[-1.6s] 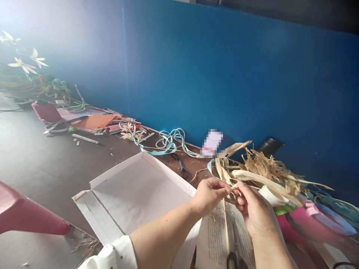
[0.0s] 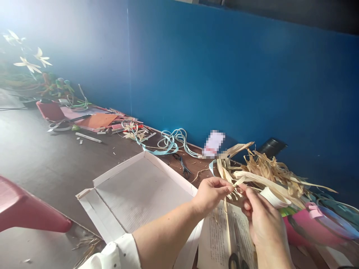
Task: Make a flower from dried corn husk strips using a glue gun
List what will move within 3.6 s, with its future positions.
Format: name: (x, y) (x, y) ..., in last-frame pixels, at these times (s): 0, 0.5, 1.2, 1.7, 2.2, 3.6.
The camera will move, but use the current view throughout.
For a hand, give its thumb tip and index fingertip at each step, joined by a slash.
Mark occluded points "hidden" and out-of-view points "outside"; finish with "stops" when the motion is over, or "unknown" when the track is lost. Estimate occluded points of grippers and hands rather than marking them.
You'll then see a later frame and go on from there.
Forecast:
right hand: (247, 187)/(242, 185) (238, 188)/(243, 186) (238, 185)/(241, 187) (238, 186)/(242, 188) stops

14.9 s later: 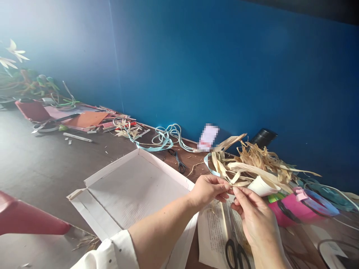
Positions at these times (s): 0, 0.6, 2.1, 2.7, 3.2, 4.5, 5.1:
yellow glue gun: (246, 245) (246, 245) (246, 245) (246, 245) (246, 245) (246, 245) (247, 197)
left hand: (236, 185)/(230, 189) (235, 182)/(228, 187) (228, 184)/(228, 189) (228, 185)/(228, 188) (227, 188)/(231, 191) (235, 186)/(230, 191) (228, 183)/(225, 187)

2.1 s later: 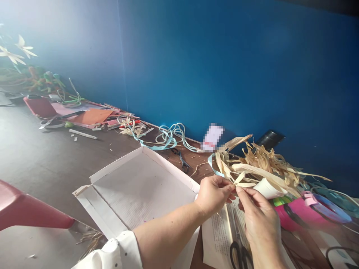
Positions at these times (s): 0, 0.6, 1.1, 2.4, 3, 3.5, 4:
corn husk flower: (237, 183) (236, 183) (239, 185) (240, 184) (236, 180) (225, 164) (223, 163)
yellow glue gun: (260, 247) (260, 247) (260, 247) (260, 247) (256, 199) (255, 185) (245, 189)
left hand: (234, 186)/(233, 190) (234, 187)/(234, 190) (233, 189)/(237, 193) (242, 189)/(236, 193) (235, 184)/(230, 189) (225, 165)/(220, 171) (222, 165)/(218, 170)

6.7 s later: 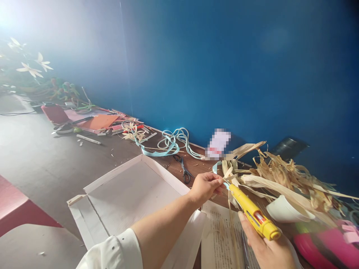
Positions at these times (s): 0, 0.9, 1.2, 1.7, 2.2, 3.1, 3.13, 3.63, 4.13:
yellow glue gun: (253, 211) (253, 212) (252, 212) (255, 214) (252, 211) (258, 214) (259, 215) (256, 217) (256, 218)
right hand: (250, 226)/(238, 218) (251, 225)/(239, 219) (257, 226)/(240, 218) (255, 229)/(239, 214) (255, 226)/(238, 215) (267, 233)/(244, 218) (268, 234)/(245, 219) (264, 235)/(242, 221) (260, 235)/(241, 221)

